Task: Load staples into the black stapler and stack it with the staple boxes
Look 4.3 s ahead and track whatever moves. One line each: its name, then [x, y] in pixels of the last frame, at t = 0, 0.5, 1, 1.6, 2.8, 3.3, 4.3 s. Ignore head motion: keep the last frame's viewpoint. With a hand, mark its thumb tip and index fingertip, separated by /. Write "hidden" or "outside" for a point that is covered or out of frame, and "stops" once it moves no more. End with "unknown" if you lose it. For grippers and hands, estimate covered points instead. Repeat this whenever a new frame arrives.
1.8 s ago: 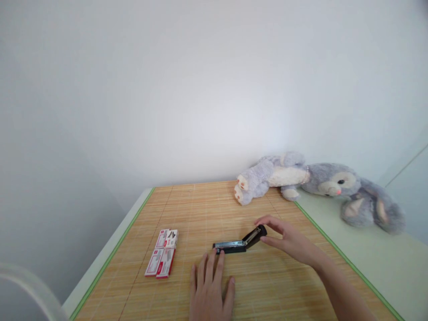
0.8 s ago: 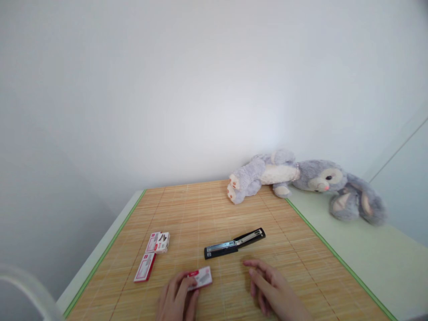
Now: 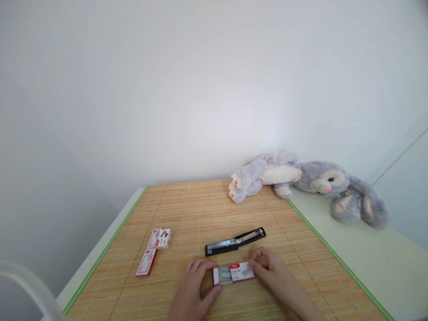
black stapler: [236, 243] [236, 243] [236, 243] [236, 243] [236, 253] [234, 253] [241, 251]
red and white staple box: [236, 273] [219, 276] [232, 273] [237, 272] [236, 282] stops
silver strip of staples: [225, 275] [231, 271] [236, 268] [235, 257] [221, 254] [221, 254] hidden
left hand: [216, 286]/[218, 270] [219, 286]/[219, 272] [218, 286]/[219, 273] [230, 288]/[230, 267] [217, 266]/[217, 253] stops
right hand: [247, 261]/[250, 267] [226, 275]/[227, 278] [246, 272]/[246, 270] [244, 283]/[239, 270] [228, 256]/[225, 254] [224, 257]/[222, 254] [262, 245]/[260, 241]

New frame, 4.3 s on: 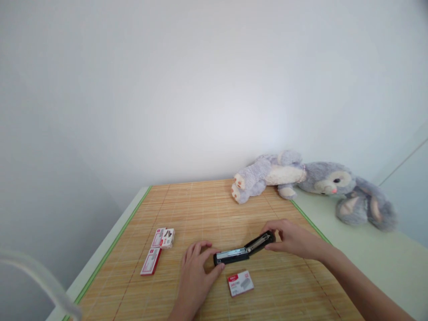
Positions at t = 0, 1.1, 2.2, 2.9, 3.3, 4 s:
black stapler: [245, 252] [239, 245] [246, 243] [244, 252] stops
red and white staple box: [240, 284] [240, 284] [240, 284] [230, 263] [233, 264] hidden
red and white staple box: [150, 261] [160, 266] [210, 256] [211, 262] [212, 265] [232, 263]
left hand: [220, 265]/[220, 253] [164, 268]/[163, 253] [226, 295]/[231, 266] [230, 279]/[229, 248] [219, 288]/[218, 245] [238, 280]/[237, 251]
right hand: [267, 246]/[264, 242] [239, 250]/[242, 248] [245, 247]/[245, 248] [248, 256]/[242, 251] stops

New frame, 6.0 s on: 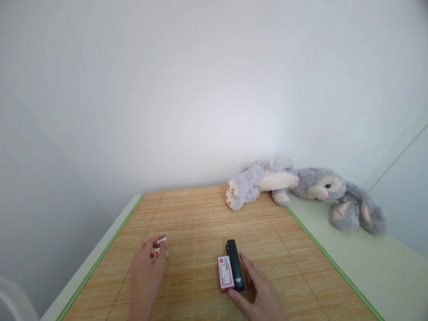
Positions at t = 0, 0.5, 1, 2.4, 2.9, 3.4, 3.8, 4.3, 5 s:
black stapler: [235, 265] [235, 265] [235, 265] [291, 255] stops
red and white staple box: [225, 272] [225, 272] [225, 273] [286, 263] stops
small white box with black picture: [163, 247] [211, 242] [222, 248] [273, 241] stops
left hand: [170, 243]/[167, 238] [209, 239]/[208, 235] [216, 243]/[215, 238] [274, 275]/[270, 243] [250, 277]/[245, 250] unknown
right hand: [236, 290]/[241, 254] [233, 298]/[233, 251] [233, 295]/[231, 252] [299, 281]/[283, 251] [311, 285]/[305, 250] unknown

